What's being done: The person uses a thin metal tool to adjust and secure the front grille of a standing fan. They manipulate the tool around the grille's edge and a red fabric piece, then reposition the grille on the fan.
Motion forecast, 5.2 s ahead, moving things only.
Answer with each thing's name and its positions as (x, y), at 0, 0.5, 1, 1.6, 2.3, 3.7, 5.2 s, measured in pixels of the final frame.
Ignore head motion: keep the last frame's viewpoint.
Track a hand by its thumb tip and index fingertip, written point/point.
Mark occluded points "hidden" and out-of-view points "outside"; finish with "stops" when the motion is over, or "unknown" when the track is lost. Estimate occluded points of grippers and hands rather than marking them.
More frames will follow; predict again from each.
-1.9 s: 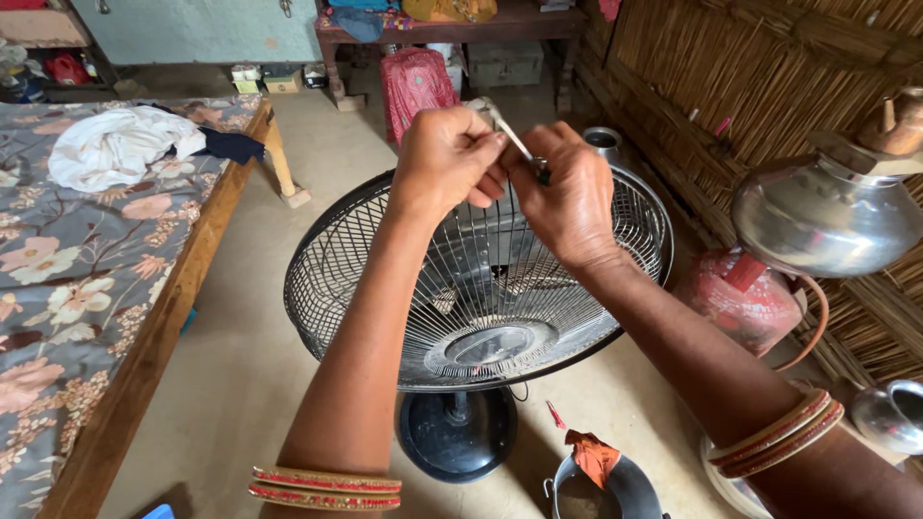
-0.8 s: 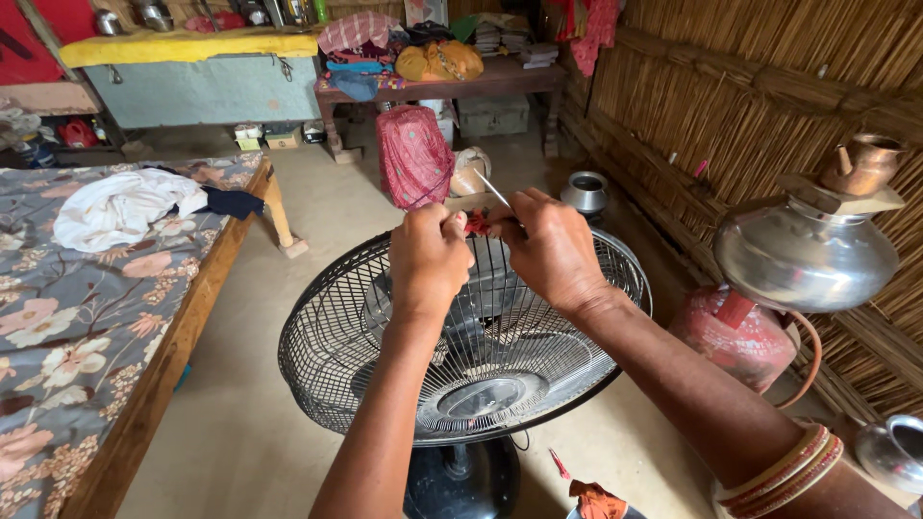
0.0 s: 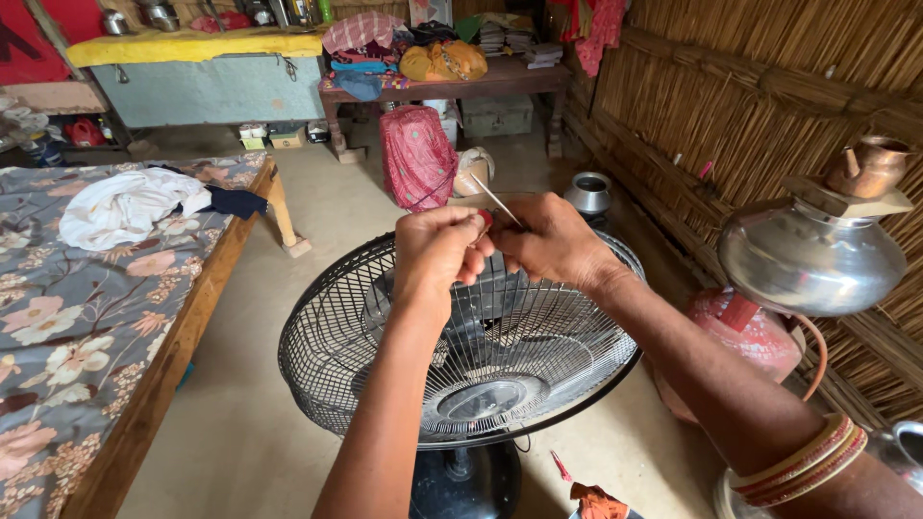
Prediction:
thin metal screwdriver: (505, 209) (511, 200) (494, 217) (502, 237) (494, 212) (484, 222) (495, 224)
black fan grille rim ring: (463, 334) (471, 346) (464, 337) (477, 348) (473, 341) (477, 344) (476, 331)
left hand: (480, 216)/(489, 223) (482, 205)/(488, 216) (470, 219)/(479, 226) (472, 217)/(477, 208) (485, 229)/(481, 227) (481, 218)/(476, 221) (478, 225)/(467, 221)
right hand: (493, 238)/(490, 245) (499, 236)/(495, 241) (503, 227)/(488, 206) (508, 243)/(494, 222) (495, 225)/(491, 209) (500, 216)/(476, 200) (490, 226)/(478, 215)

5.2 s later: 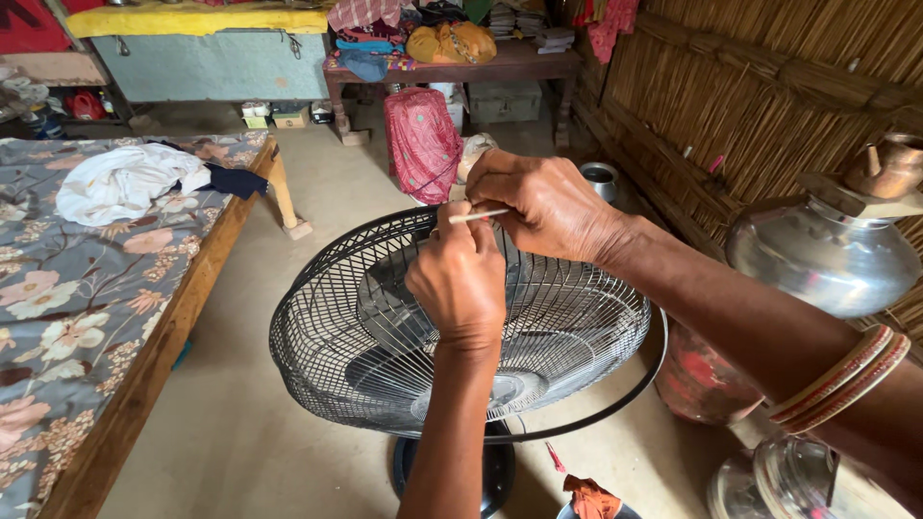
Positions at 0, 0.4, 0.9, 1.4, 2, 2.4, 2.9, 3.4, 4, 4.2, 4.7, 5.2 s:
thin metal screwdriver: (493, 213) (520, 182) (506, 199) (502, 211) (498, 206) (499, 206) (504, 210) (504, 212) (530, 204) (523, 199) (523, 205) (531, 198)
left hand: (476, 214)/(465, 209) (476, 217)/(480, 223) (475, 220)/(478, 223) (478, 220)/(485, 222) (480, 215)/(484, 220) (480, 216)/(483, 222) (477, 217)/(483, 220) (472, 201)/(474, 230) (464, 203)/(478, 216) (471, 192)/(465, 206) (478, 191)/(466, 207) (479, 211)/(471, 214)
right hand: (489, 216)/(475, 203) (507, 197)/(498, 181) (493, 230)/(483, 224) (503, 228)/(487, 213) (493, 221)/(494, 212) (488, 221)/(484, 205) (496, 230)/(485, 202) (488, 227)/(481, 210) (495, 215)/(486, 219) (494, 208)/(491, 211) (487, 211)/(491, 203) (497, 213)/(496, 215)

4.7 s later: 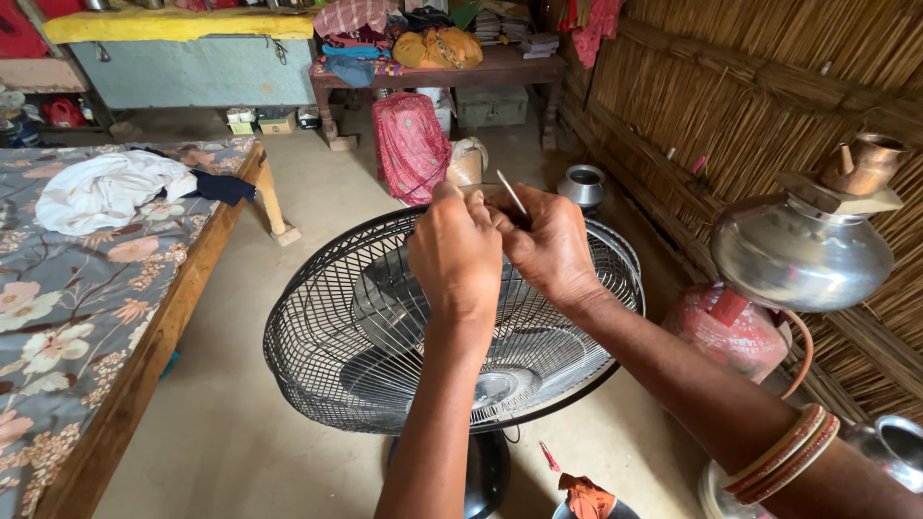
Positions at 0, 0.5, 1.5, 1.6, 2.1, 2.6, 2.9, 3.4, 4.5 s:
thin metal screwdriver: (519, 205) (526, 198) (506, 193) (513, 189) (518, 187) (520, 194) (521, 195) (487, 210) (483, 227)
black fan grille rim ring: (454, 319) (456, 315) (456, 315) (455, 314) (455, 315) (458, 315) (466, 323) (469, 330) (471, 340)
left hand: (475, 192)/(463, 207) (476, 211)/(469, 214) (473, 201)/(468, 219) (474, 199)/(471, 218) (477, 208)/(486, 207) (465, 199)/(471, 191) (466, 195)/(469, 184) (454, 210)/(468, 213) (468, 210)/(471, 224)
right hand: (484, 211)/(487, 203) (494, 213)/(493, 215) (477, 204)/(494, 206) (482, 207)/(494, 214) (493, 216)/(488, 215) (494, 212)/(487, 207) (497, 207)/(488, 206) (489, 210)/(467, 204) (508, 203)/(467, 211)

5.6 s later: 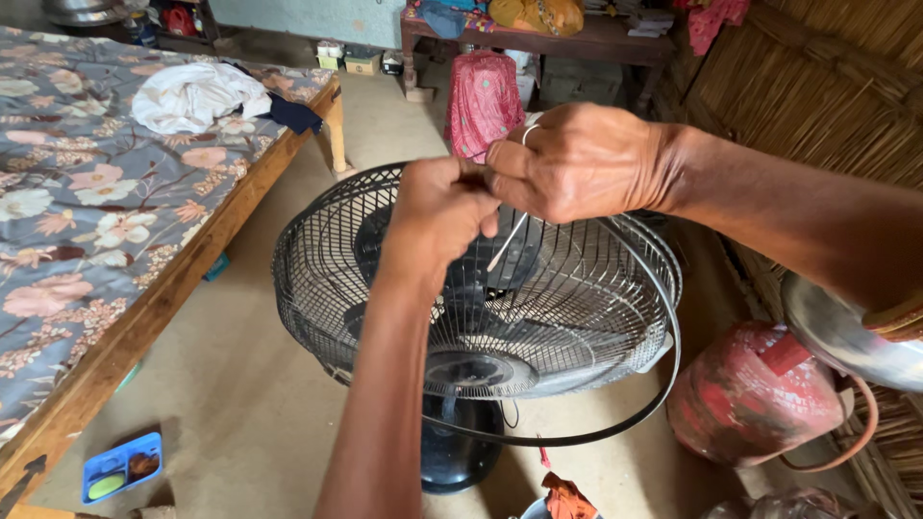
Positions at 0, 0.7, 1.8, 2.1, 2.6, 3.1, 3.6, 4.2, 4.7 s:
thin metal screwdriver: (515, 231) (529, 213) (526, 181) (523, 177) (520, 186) (527, 189) (511, 191) (531, 182) (547, 181)
black fan grille rim ring: (477, 303) (474, 290) (468, 295) (462, 291) (459, 290) (456, 287) (448, 283) stops
small red fabric tie: hidden (474, 188) (497, 175) (499, 174) stops
left hand: (493, 194)/(503, 189) (491, 187)/(483, 183) (492, 184)/(496, 184) (491, 183)/(496, 183) (502, 176)/(509, 182) (499, 176)/(507, 187) (498, 175)/(500, 182) (496, 178)/(495, 193) (490, 177)/(486, 187)
right hand: (530, 182)/(511, 165) (518, 196)/(506, 174) (515, 199)/(507, 189) (509, 195)/(499, 175) (517, 193)/(521, 180) (515, 198)/(518, 177) (507, 193)/(516, 175) (518, 192)/(511, 186) (529, 193)/(523, 195)

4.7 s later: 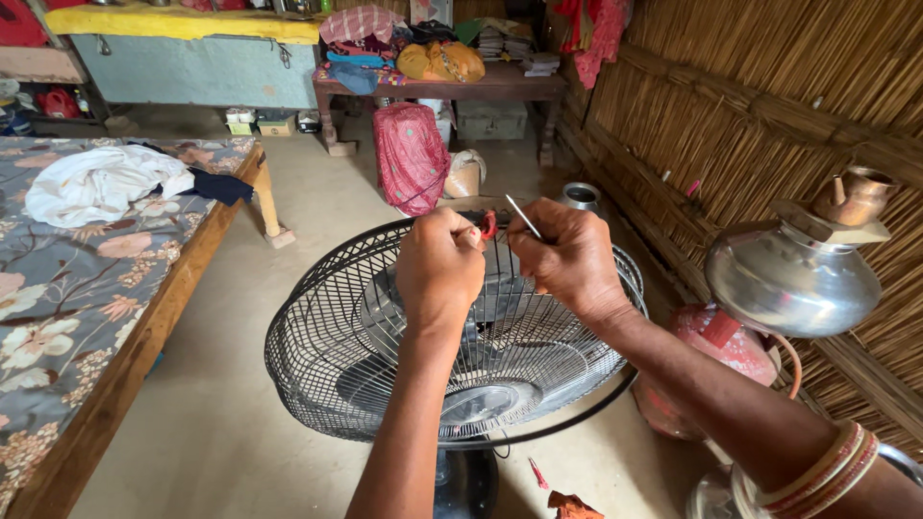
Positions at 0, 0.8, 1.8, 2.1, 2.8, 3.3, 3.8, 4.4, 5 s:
thin metal screwdriver: (529, 225) (537, 220) (540, 205) (559, 205) (514, 217) (500, 243) (522, 234) (525, 237) (533, 239)
black fan grille rim ring: (456, 327) (458, 334) (462, 332) (462, 336) (460, 328) (464, 336) (458, 328) (459, 334) (468, 342)
small red fabric tie: (489, 225) (495, 222) (493, 221) (493, 221) hidden hidden (490, 216) (501, 210) (511, 204)
left hand: (474, 229)/(471, 237) (488, 237)/(496, 241) (506, 229)/(497, 216) (498, 222)/(496, 216) (492, 220)/(489, 217) (490, 212)/(473, 221) (481, 222)/(491, 236) (501, 215)/(489, 215) (497, 224)/(485, 212)
right hand: (515, 238)/(510, 240) (501, 237)/(496, 249) (502, 219)/(500, 236) (523, 217)/(515, 226) (492, 231)/(507, 225) (495, 241)/(515, 231) (504, 229)/(516, 231) (505, 237)/(508, 225) (507, 238)/(515, 232)

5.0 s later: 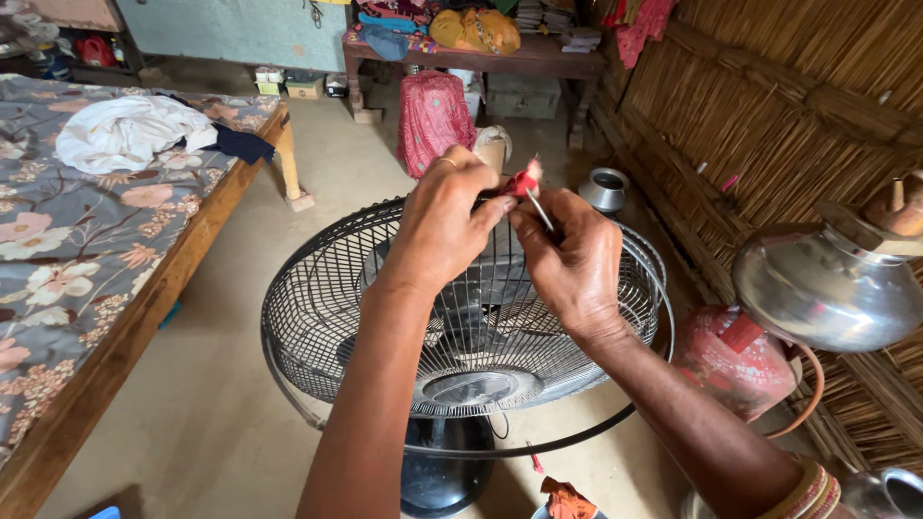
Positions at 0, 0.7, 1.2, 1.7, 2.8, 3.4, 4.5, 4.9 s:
thin metal screwdriver: (545, 219) (551, 216) (547, 226) (544, 228) (528, 198) (539, 207) (551, 216) (556, 209)
black fan grille rim ring: (467, 321) (471, 328) (474, 345) (470, 334) (461, 308) (463, 320) (479, 319) (484, 320)
small red fabric tie: (525, 180) (497, 186) (501, 177) (497, 170) (504, 196) (505, 187) hidden hidden
left hand: (508, 201)/(497, 187) (499, 208)/(495, 188) (501, 207)/(488, 189) (508, 196)/(492, 180) (490, 194)/(481, 208) (501, 190)/(510, 184) (522, 212)/(500, 216) (514, 216)/(492, 199)
right hand: (517, 216)/(527, 211) (521, 214)/(531, 218) (522, 222)/(530, 222) (520, 225)/(531, 228) (511, 197)/(534, 208) (535, 222)/(520, 215) (533, 204)/(515, 191) (528, 203)/(521, 192)

